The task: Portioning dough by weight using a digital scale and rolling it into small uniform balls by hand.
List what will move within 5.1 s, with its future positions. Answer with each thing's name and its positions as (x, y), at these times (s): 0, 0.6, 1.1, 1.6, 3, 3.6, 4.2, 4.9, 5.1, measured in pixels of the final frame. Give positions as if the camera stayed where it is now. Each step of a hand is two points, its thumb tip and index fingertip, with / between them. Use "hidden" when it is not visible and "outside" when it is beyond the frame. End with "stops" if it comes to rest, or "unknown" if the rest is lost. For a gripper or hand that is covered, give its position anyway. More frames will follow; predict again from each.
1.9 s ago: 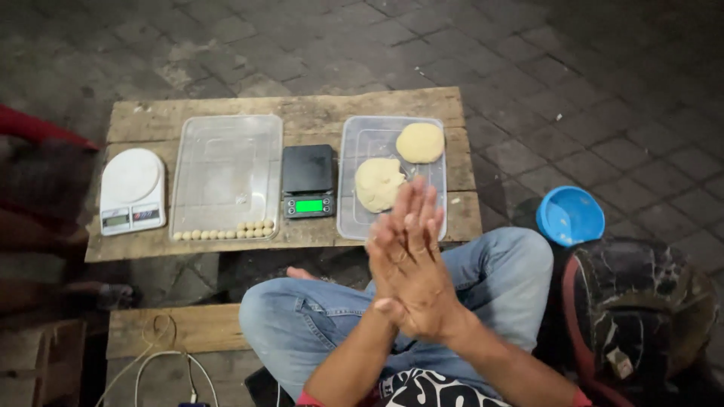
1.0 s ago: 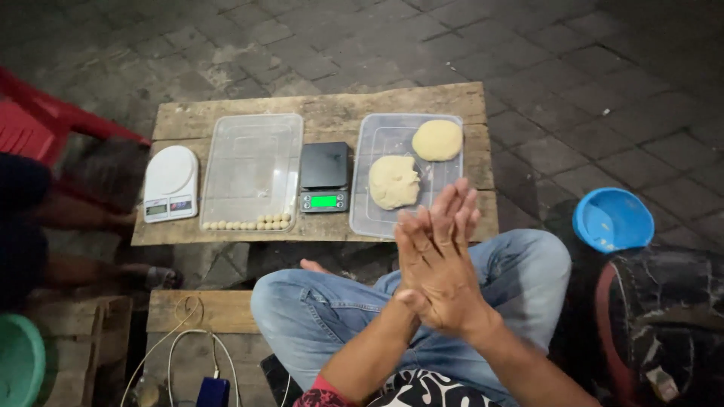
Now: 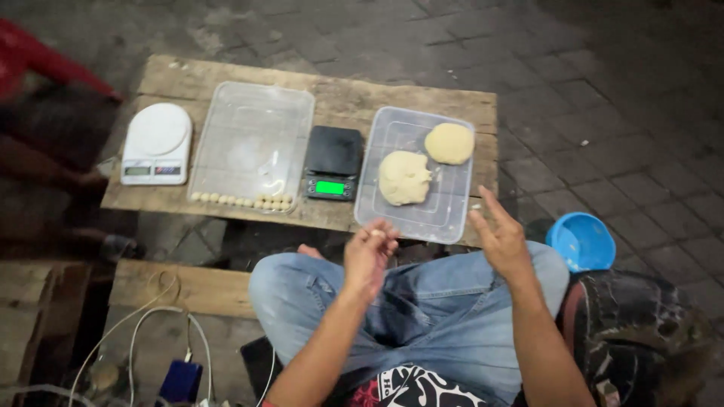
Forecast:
small dough ball: (377, 234) (258, 192) (257, 194) (262, 193) stops
small dough piece: hidden hidden hidden hidden hidden hidden (463, 192) (422, 185) (381, 156)
left hand: (384, 235)/(382, 222) (265, 194)/(259, 181) (258, 199)/(260, 191) (263, 200)/(264, 192) (425, 210)/(421, 172) (422, 201)/(423, 174) (424, 208)/(419, 164) (419, 190)/(417, 178) (380, 161)/(378, 151)
right hand: (471, 219)/(480, 191) (466, 225)/(469, 210) (463, 226)/(465, 215) (466, 226)/(468, 217) (425, 186)/(426, 174) (432, 202)/(436, 193) (472, 194)/(472, 186) (428, 202)/(457, 171) (442, 201)/(473, 172)

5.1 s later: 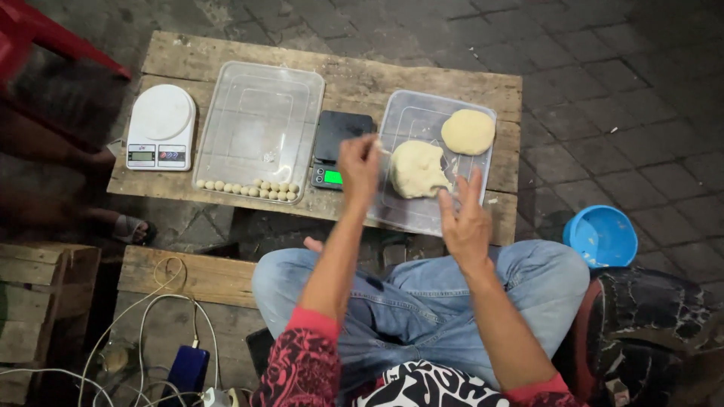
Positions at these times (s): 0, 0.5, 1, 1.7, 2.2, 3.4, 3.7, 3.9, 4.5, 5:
small dough piece: (379, 146) (349, 142) (347, 147) (351, 150) (363, 149) (386, 174) (389, 177) (396, 177) (430, 190) hidden
left hand: (378, 150)/(376, 140) (345, 146)/(344, 130) (325, 179)/(323, 174) (345, 156)/(338, 146) (360, 153)/(358, 149) (392, 177)/(385, 168) (393, 183)/(387, 172) (401, 183)/(393, 170) (428, 193)/(428, 191) (421, 208)/(434, 200)
right hand: (439, 197)/(475, 167) (468, 221)/(482, 202) (482, 181)/(479, 184) (467, 203)/(468, 202) (430, 197)/(433, 189) (433, 182)/(436, 174) (419, 191)/(427, 172) (430, 178)/(435, 168) (429, 199)/(437, 184) (415, 216)/(419, 198)

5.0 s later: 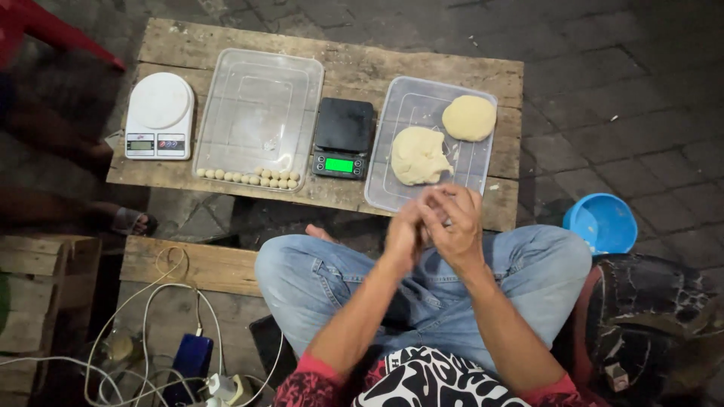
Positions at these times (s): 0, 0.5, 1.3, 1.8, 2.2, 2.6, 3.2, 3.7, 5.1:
left hand: (424, 201)/(436, 194) (451, 259)/(447, 238) (431, 264)/(445, 270) (409, 246)/(439, 234) (404, 250)/(437, 248) (408, 261)/(438, 241) (426, 274)/(442, 263) (397, 248)/(417, 227) (252, 182)/(257, 174)
right hand: (419, 208)/(423, 190) (450, 254)/(457, 190) (434, 266)/(436, 212) (426, 291)/(430, 243) (424, 304)/(423, 247) (430, 302)/(424, 248) (421, 275)/(425, 220) (410, 310)/(406, 263) (406, 258)/(403, 245)

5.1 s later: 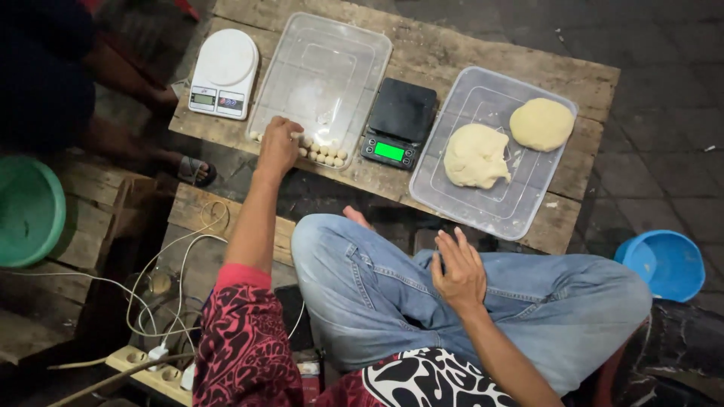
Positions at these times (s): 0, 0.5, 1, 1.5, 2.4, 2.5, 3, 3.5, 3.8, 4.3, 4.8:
small dough piece: hidden hidden hidden hidden hidden hidden (485, 222) (493, 214) (472, 197) (424, 124) (396, 129)
left hand: (294, 142)/(300, 134) (302, 150)/(309, 139) (300, 150)/(312, 138) (442, 202)/(447, 186) (453, 211)/(457, 209) (453, 211)/(457, 210) (451, 213)/(456, 212) (463, 221)/(471, 199) (480, 208)/(477, 185) (427, 125)/(423, 114) (396, 123)/(394, 119)
right hand: (436, 252)/(435, 238) (439, 253)/(437, 241) (440, 253)/(438, 242) (498, 193)/(516, 183) (488, 186)/(497, 188) (487, 191)/(497, 192) (484, 216)/(496, 214) (509, 219)/(507, 211) (531, 206)/(509, 187) (495, 161)/(518, 131) (529, 171)/(540, 178)

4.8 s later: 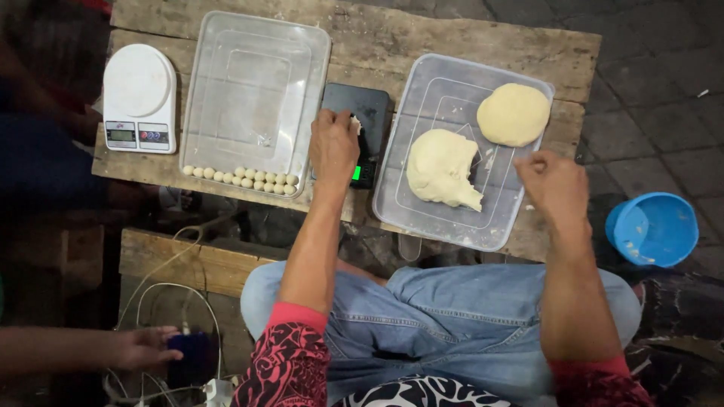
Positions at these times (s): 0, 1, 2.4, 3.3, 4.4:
small dough piece: (355, 125) (354, 131) (403, 146) (441, 176) (437, 175)
left hand: (352, 126)/(348, 122) (434, 226)/(432, 230) (403, 145)/(404, 141) (436, 167)/(437, 170) (435, 163)/(442, 166)
right hand: (515, 163)/(529, 165) (529, 172)/(535, 176) (443, 180)/(446, 163) (448, 176)/(450, 163) (444, 175)/(453, 159)

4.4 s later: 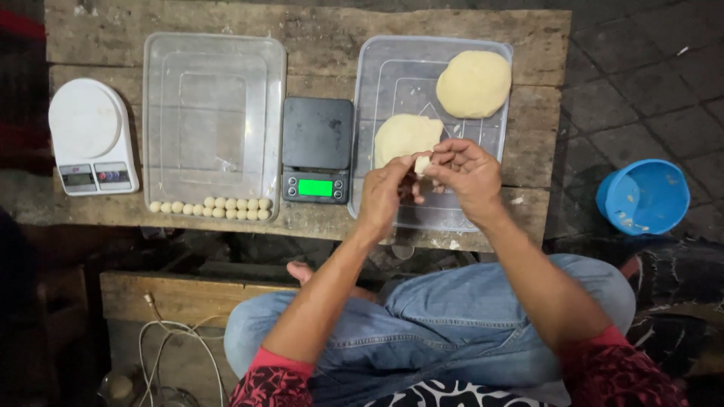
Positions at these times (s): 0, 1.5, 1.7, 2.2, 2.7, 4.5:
small dough piece: (422, 165) (429, 210) hidden hidden hidden hidden
left hand: (416, 158)/(425, 158) (419, 174)/(442, 164) (432, 199)/(454, 184) (459, 209)/(472, 198) (444, 291)/(477, 258) outside
right hand: (428, 168)/(436, 150) (419, 227)/(428, 166) (410, 222)/(430, 166) (442, 242)/(453, 178) (426, 376)/(426, 329) outside

